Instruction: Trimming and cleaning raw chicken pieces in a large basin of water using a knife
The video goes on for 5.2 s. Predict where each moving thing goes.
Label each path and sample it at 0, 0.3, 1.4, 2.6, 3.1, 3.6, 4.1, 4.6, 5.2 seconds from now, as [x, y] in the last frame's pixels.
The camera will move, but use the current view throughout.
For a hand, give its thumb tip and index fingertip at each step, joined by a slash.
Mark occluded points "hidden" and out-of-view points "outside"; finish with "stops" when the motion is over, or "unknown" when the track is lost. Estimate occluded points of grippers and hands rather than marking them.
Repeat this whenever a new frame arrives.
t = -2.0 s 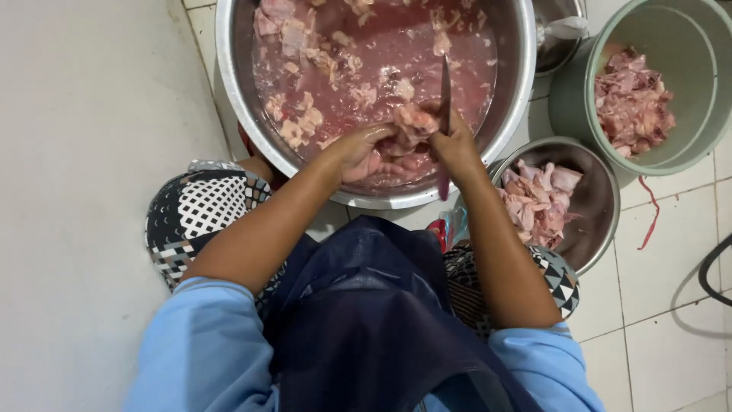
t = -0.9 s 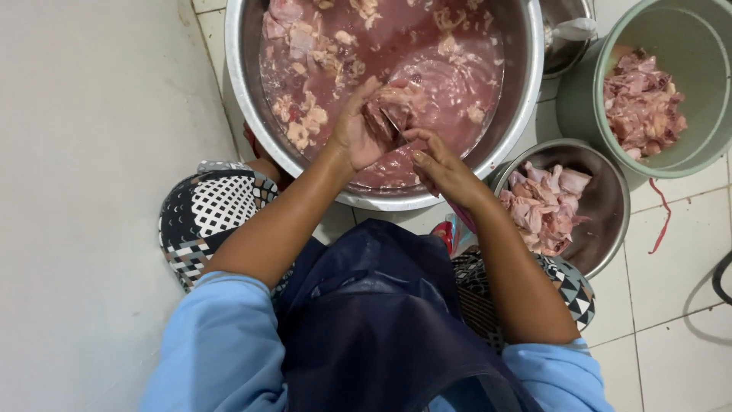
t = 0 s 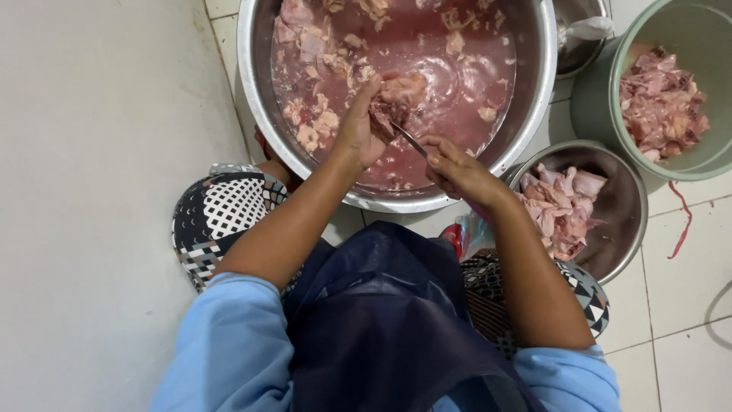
pink-handled knife: [432, 162] [430, 158] [416, 175] [428, 132] [430, 128] [467, 161] [443, 172] [437, 173] [438, 174]
raw chicken thigh piece: [396, 101] [400, 106] [397, 101] [416, 120] [413, 135] [398, 123] [406, 115] [398, 104] [392, 99]
left hand: [379, 79]/[397, 77] [380, 88]/[394, 82] [376, 93]/[385, 80] [401, 125]/[405, 106] [414, 134]/[416, 110] [393, 103]/[394, 96] [406, 99]/[405, 89] [385, 83]/[387, 77] [374, 85]/[374, 76]
right hand: [426, 158]/[418, 145] [413, 155]/[410, 137] [416, 143]/[409, 129] [422, 137]/[427, 109] [420, 133]/[429, 111] [458, 144]/[455, 123] [433, 166]/[422, 157] [429, 151]/[416, 141] [431, 146]/[422, 133]

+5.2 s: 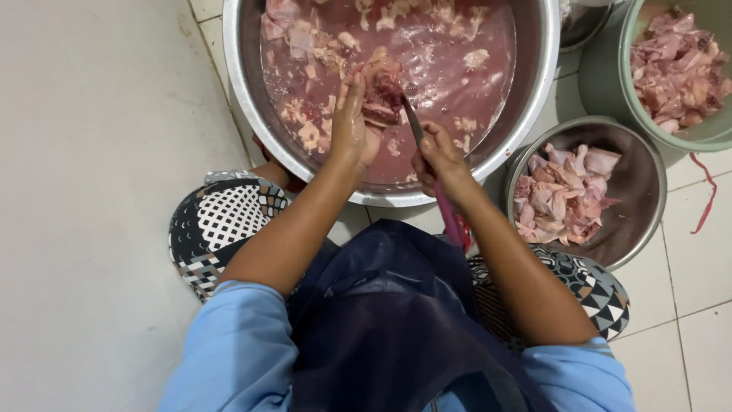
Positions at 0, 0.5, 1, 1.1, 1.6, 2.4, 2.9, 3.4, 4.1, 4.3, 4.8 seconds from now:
pink-handled knife: [433, 169] [449, 168] [433, 148] [431, 147] [431, 142] [418, 139] [460, 123] [468, 177] [421, 145] [449, 159] [462, 133]
raw chicken thigh piece: [382, 94] [393, 103] [404, 112] [401, 114] [399, 115] [403, 120] [392, 120] [401, 123] [397, 108] [398, 113] [428, 124]
left hand: [361, 81]/[362, 71] [373, 85]/[379, 74] [403, 130]/[392, 99] [401, 131]/[387, 97] [406, 128]/[389, 96] [401, 129]/[389, 103] [403, 138]/[386, 105] [383, 103]/[406, 88] [380, 98]/[388, 80] [387, 110]/[391, 89] [419, 154]/[423, 106]
right hand: [423, 141]/[414, 127] [434, 138]/[431, 107] [429, 141]/[421, 115] [427, 141]/[416, 119] [426, 136]/[415, 113] [415, 144]/[417, 113] [447, 116]/[455, 111] [445, 151]/[429, 136] [413, 149]/[407, 130] [438, 130]/[443, 92] [436, 143]/[440, 122]

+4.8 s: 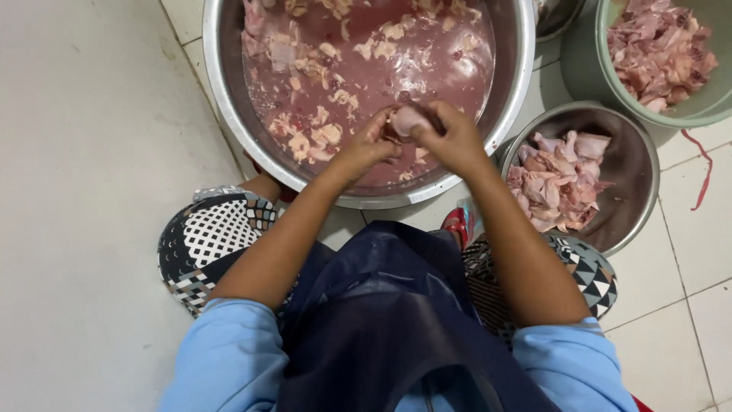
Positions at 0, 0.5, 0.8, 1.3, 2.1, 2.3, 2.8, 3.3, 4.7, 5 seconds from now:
pink-handled knife: [440, 128] [461, 126] [466, 125] [447, 138] [435, 147] [422, 140] [425, 148] [449, 139] [426, 164] [418, 160]
raw chicken thigh piece: [407, 122] [423, 120] [427, 118] [402, 134] [382, 109] [384, 107] [379, 108] [366, 108] [379, 109] [376, 109]
left hand: [401, 153]/[401, 105] [399, 145]/[407, 109] [400, 147]/[409, 115] [418, 157]/[412, 125] [377, 105]/[384, 113] [379, 95]/[387, 113] [377, 105]/[387, 107] [367, 106]/[373, 111] [390, 115]/[387, 115] [390, 114]/[383, 109]
right hand: [415, 141]/[418, 119] [448, 111]/[444, 120] [454, 109]/[449, 118] [422, 129]/[411, 104] [433, 132]/[422, 108] [404, 143]/[409, 97] [426, 124]/[409, 111] [442, 92]/[435, 87] [414, 125]/[417, 112] [411, 115]/[414, 106]

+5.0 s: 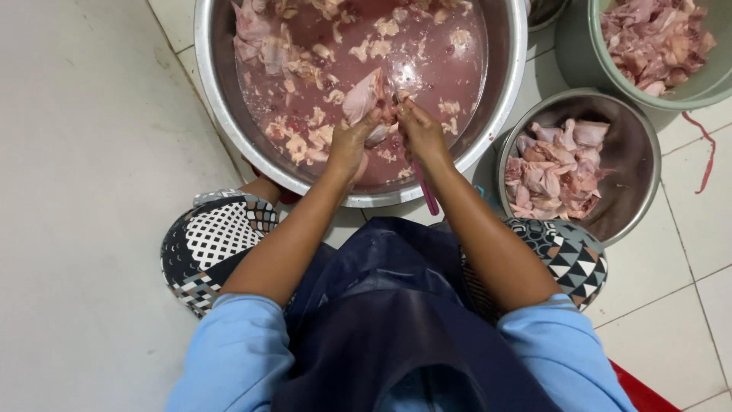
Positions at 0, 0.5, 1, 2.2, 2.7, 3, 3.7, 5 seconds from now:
pink-handled knife: [414, 154] [451, 177] [609, 157] outside outside [691, 171] [460, 170] [410, 147]
raw chicken thigh piece: [369, 105] [377, 119] [548, 99] hidden hidden hidden hidden hidden
raw chicken wing piece: hidden hidden hidden hidden hidden hidden [415, 152] [372, 106]
left hand: [383, 110]/[376, 105] [379, 136]/[364, 128] [561, 108]/[535, 82] [658, 110]/[643, 74] [373, 126]/[348, 115] [368, 177]/[359, 147] [417, 154]/[416, 137] [369, 122]/[364, 106]
right hand: [405, 110]/[408, 101] [435, 115]/[429, 125] [656, 123]/[626, 95] outside outside outside/[711, 149] [433, 152]/[445, 132] [385, 137]/[383, 126]

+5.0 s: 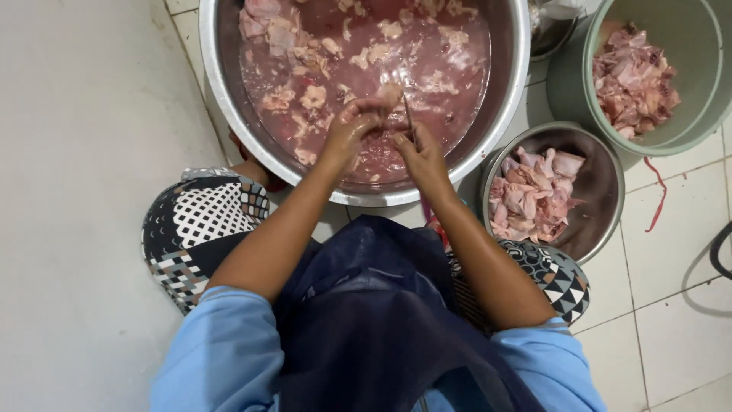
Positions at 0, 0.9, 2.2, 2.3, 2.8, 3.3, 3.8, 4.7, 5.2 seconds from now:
pink-handled knife: [417, 149] [496, 158] [434, 141] [432, 144] [441, 149] [426, 145] [454, 130] [446, 166] [430, 141]
raw chicken wing piece: [383, 103] hidden [390, 134] [382, 132] [388, 135] [384, 146] [391, 131] [399, 137] [392, 136]
left hand: [379, 119]/[375, 102] [383, 124]/[368, 119] [398, 137]/[388, 113] [390, 133]/[385, 113] [391, 129]/[391, 113] [374, 134]/[366, 123] [383, 131]/[390, 122] [402, 156]/[404, 120] [401, 156]/[400, 132]
right hand: [395, 135]/[393, 125] [476, 152]/[475, 141] [403, 144]/[414, 117] [402, 146]/[408, 118] [395, 158]/[407, 111] [396, 157]/[394, 120] [420, 142]/[428, 88] [439, 160]/[426, 133] [421, 148]/[412, 113]

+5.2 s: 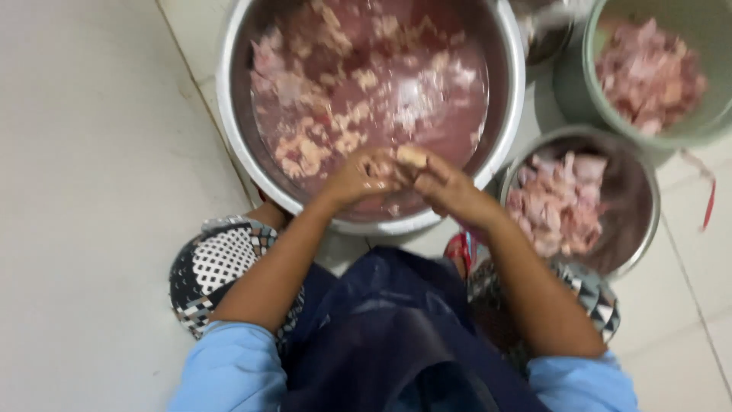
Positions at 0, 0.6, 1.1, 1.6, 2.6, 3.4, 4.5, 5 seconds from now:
pink-handled knife: [423, 169] [402, 142] [492, 169] [472, 170] [431, 173] [460, 157] [429, 179] [442, 168]
raw chicken wing piece: [389, 168] [389, 162] [378, 195] [391, 184] [369, 137] [377, 131] [388, 174] [400, 158]
left hand: [400, 186]/[396, 163] [401, 180]/[400, 154] [379, 179]/[383, 170] [392, 188]/[396, 166] [370, 138]/[349, 112] [378, 147]/[368, 123] [389, 159]/[398, 153] [398, 153]/[396, 137]
right hand: [413, 177]/[402, 145] [406, 149]/[400, 134] [474, 105]/[468, 106] [405, 164]/[394, 137] [405, 163]/[398, 155] [457, 113]/[444, 102] [421, 169]/[393, 143] [436, 132]/[429, 148]

